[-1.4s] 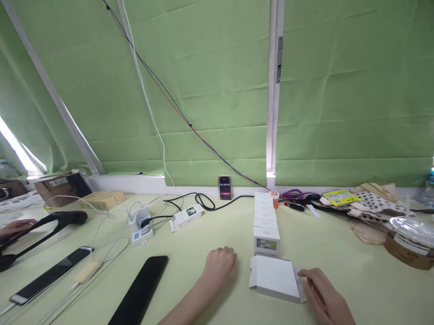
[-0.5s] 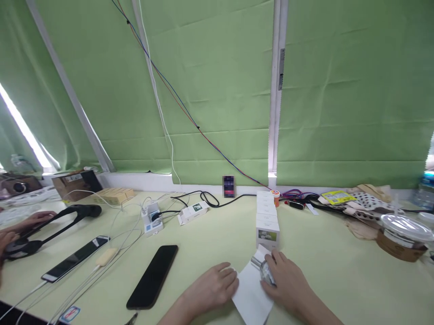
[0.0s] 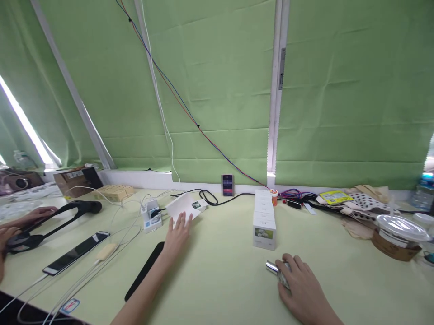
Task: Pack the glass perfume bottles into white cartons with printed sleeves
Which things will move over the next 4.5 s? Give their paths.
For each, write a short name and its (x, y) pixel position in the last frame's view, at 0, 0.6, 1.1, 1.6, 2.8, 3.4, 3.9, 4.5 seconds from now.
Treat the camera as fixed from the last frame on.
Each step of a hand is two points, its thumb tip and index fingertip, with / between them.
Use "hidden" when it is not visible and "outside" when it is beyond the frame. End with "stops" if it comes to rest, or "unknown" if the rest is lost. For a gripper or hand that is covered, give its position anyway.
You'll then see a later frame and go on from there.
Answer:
white cardboard insert: (180, 209) (168, 218) stops
green glass perfume bottle: (283, 275) (281, 275) (283, 274) (283, 273) (311, 236) stops
silver bottle cap: (271, 267) (283, 260) (300, 244) (321, 248) (336, 259) stops
white carton with green picture: (264, 236) (264, 236) (264, 236) (264, 236) (264, 236) (263, 235) (271, 241) (268, 256)
left hand: (185, 230)/(192, 216) (296, 302)/(288, 262) (292, 296)/(284, 262) (293, 299)/(280, 261) (311, 253)/(301, 227) (265, 237)/(252, 225) (272, 255)/(264, 241) (276, 283)/(270, 242)
right hand: (281, 279)/(274, 265) (283, 264)/(277, 260) (297, 248)/(292, 246) (322, 250)/(321, 250) unknown

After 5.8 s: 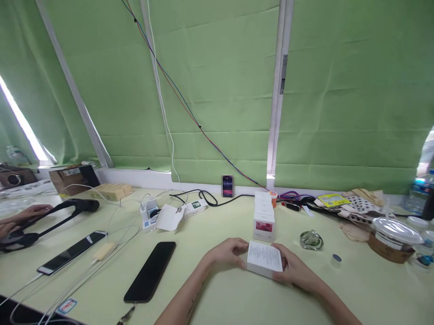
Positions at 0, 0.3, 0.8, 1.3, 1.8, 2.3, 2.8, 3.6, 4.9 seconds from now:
white carton with green picture: (264, 259) (270, 261) (269, 260) (269, 254) (262, 257) (256, 261) (256, 263) (204, 215) (202, 217)
white cardboard insert: hidden hidden hidden hidden hidden (268, 287) (267, 294) (269, 277) (277, 269)
left hand: (249, 272)/(256, 250) (255, 278)/(256, 243) (248, 265)/(256, 240) (249, 248)/(255, 251) (248, 240)/(243, 247) (240, 233)/(235, 240) (241, 232)/(237, 239) (203, 218)/(191, 213) (268, 297)/(276, 259)
right hand: (275, 276)/(268, 248) (280, 277)/(269, 248) (285, 279)/(275, 248) (287, 263)/(284, 261) (278, 262)/(277, 258) (278, 275)/(281, 273) (273, 281)/(279, 278) (287, 305)/(271, 256) (290, 251)/(296, 264)

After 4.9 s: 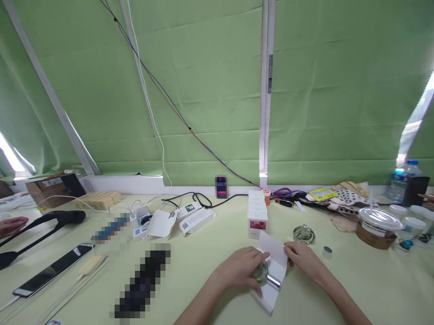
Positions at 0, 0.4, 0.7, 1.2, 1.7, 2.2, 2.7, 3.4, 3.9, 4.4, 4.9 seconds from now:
white cardboard insert: (272, 266) (258, 273) (226, 235) (219, 229) stops
green glass perfume bottle: (260, 271) (245, 248) (232, 235) (246, 249) (246, 256) (280, 263) (312, 248) (307, 242) stops
silver bottle cap: (273, 282) (260, 248) (244, 237) (259, 249) (266, 260) (311, 266) (343, 262) (332, 255) stops
white carton with red picture: (258, 227) (258, 227) (258, 227) (258, 227) (258, 227) (258, 227) (258, 227) (258, 227) (254, 228) (258, 257) (252, 252)
left hand: (264, 296)/(271, 257) (253, 267)/(250, 234) (241, 245)/(227, 220) (248, 258)/(249, 236) (252, 262)/(249, 259) (295, 283)/(279, 253) (323, 263)/(307, 241) (310, 254)/(298, 236) (246, 245)/(241, 234) (257, 283)/(264, 240) (262, 271)/(257, 240)
right hand: (283, 248)/(289, 260) (281, 267)/(278, 269) (240, 253)/(237, 254) (266, 242)/(261, 257) (261, 263)/(263, 260) (311, 268)/(303, 263) (338, 263)/(338, 259) (326, 254)/(327, 247) (260, 227)/(255, 220) (271, 253)/(263, 251) (263, 251)/(259, 240)

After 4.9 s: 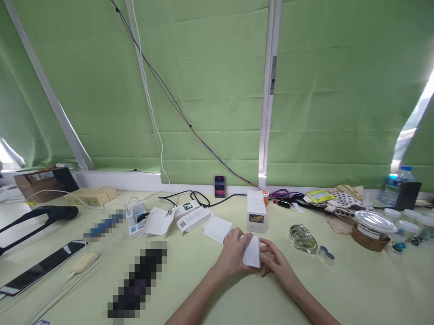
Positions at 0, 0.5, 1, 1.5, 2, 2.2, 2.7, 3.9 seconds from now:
white carton with red picture: (252, 252) (256, 259) (253, 248) (255, 255) (247, 251) (230, 225) (247, 243) (246, 229)
left hand: (261, 271)/(256, 240) (267, 283)/(262, 247) (259, 273)/(252, 232) (262, 273)/(259, 240) (241, 272)/(244, 238) (233, 239)/(228, 218) (237, 226)/(245, 232) (244, 233)/(234, 223)
right hand: (263, 251)/(258, 241) (263, 255)/(261, 237) (267, 249)/(264, 242) (262, 254)/(263, 257) (276, 252)/(278, 257) (279, 250)/(285, 256) (263, 259)/(258, 247) (265, 254)/(266, 262)

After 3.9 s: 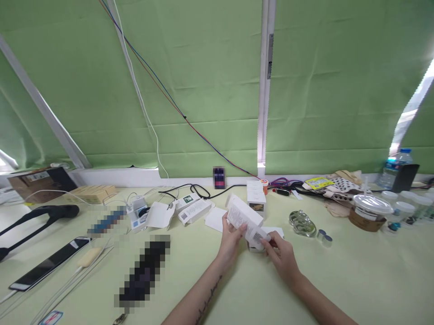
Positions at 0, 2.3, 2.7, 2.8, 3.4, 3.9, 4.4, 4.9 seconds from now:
white carton with red picture: (245, 218) (197, 194) stops
pink glass perfume bottle: hidden (260, 240) (264, 241) (264, 240) (264, 235) (255, 228) (240, 229) (315, 244)
gold bottle cap: hidden (276, 242) (274, 241) (274, 241) (271, 238) (288, 239) (323, 246) (339, 247)
right hand: (264, 240)/(265, 248) (271, 243)/(270, 241) (271, 244)/(264, 241) (271, 245)/(265, 242) (274, 243)/(269, 241) (287, 243)/(284, 240) (321, 246)/(318, 237) (339, 249)/(333, 242)

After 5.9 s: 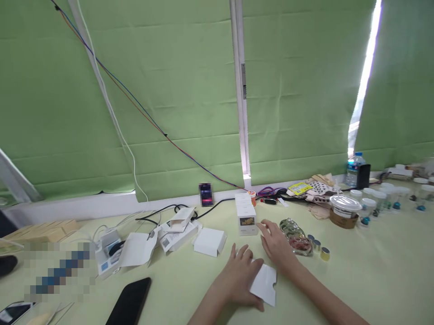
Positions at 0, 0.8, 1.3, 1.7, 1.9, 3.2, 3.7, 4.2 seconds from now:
white cardboard insert: (263, 283) (176, 257) stops
white carton with amber picture: (248, 224) (247, 224) (248, 250) (245, 259) (243, 259) (241, 255) (217, 231) (227, 248)
white cardboard insert: hidden hidden hidden hidden hidden (257, 253) (253, 251) (256, 243)
left hand: (262, 307)/(262, 266) (229, 249)/(229, 230) (249, 278)/(238, 235) (253, 280)/(245, 246) (246, 269)/(243, 245) (236, 269)/(236, 245) (222, 243)/(211, 225) (220, 239)/(232, 237)
right hand: (265, 235)/(256, 225) (255, 227)/(250, 218) (260, 246)/(250, 247) (253, 248)/(245, 241) (249, 256)/(243, 242) (257, 244)/(261, 251) (265, 240)/(266, 242) (248, 260)/(244, 247)

